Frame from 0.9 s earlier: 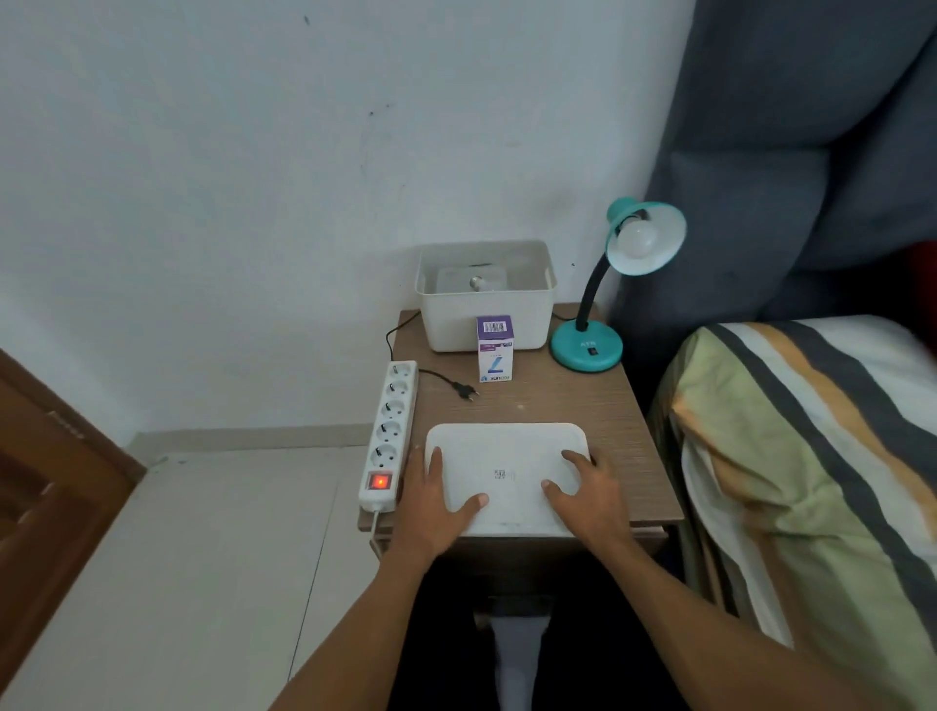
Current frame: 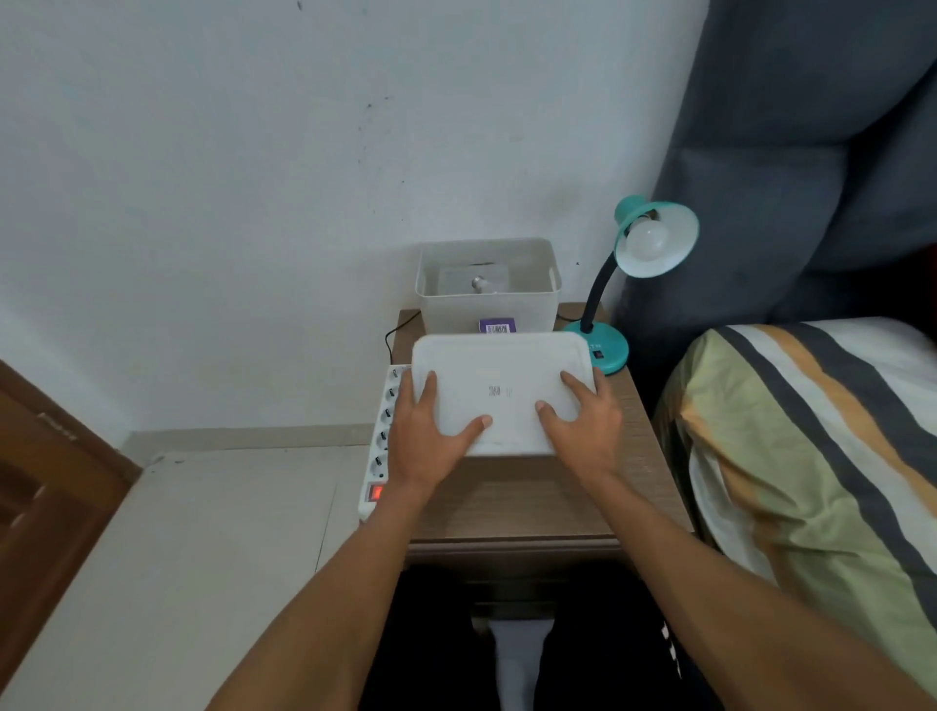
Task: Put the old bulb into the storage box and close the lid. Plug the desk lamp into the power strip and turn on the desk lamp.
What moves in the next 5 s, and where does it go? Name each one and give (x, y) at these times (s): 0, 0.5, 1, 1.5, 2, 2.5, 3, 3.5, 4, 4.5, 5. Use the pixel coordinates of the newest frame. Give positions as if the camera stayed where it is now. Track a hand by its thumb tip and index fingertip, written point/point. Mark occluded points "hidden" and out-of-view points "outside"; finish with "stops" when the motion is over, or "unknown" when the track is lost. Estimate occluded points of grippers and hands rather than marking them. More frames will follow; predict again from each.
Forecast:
white plastic box lid: (501, 393) (488, 272) stops
black lamp plug: (468, 396) (468, 396) (468, 396) (468, 396) (446, 392) (423, 387) (399, 382) (395, 390) stops
left hand: (487, 415)/(427, 372) (477, 281)/(427, 256) (479, 270)/(443, 270) (457, 263)/(422, 250) (419, 401)/(387, 366) (424, 461)/(387, 393) (423, 459)/(380, 392) (424, 459)/(386, 394) (424, 460)/(388, 395) (423, 460)/(383, 399) (503, 442)/(491, 395)
right hand: (541, 402)/(566, 376) (524, 269)/(547, 251) (517, 262)/(538, 249) (519, 251)/(533, 236) (440, 358)/(445, 356) (459, 393)/(462, 393) (394, 377)/(395, 371) (391, 387)/(388, 381) (394, 390)/(395, 388) (395, 400)/(399, 388) (547, 426)/(559, 403)

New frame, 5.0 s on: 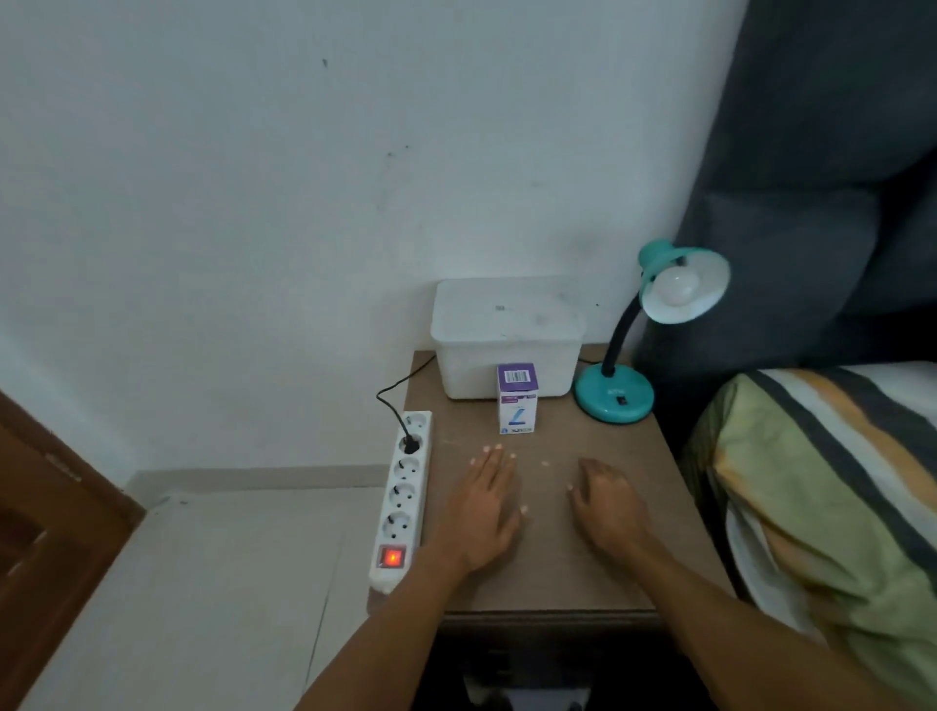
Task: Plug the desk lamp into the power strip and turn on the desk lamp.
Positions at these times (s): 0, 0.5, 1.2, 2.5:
left hand: (526, 501)/(512, 448) (621, 431)/(603, 396) (611, 420)/(599, 393) (613, 420)/(599, 396)
right hand: (572, 482)/(584, 456) (630, 416)/(636, 397) (621, 426)/(627, 403) (617, 424)/(628, 396)

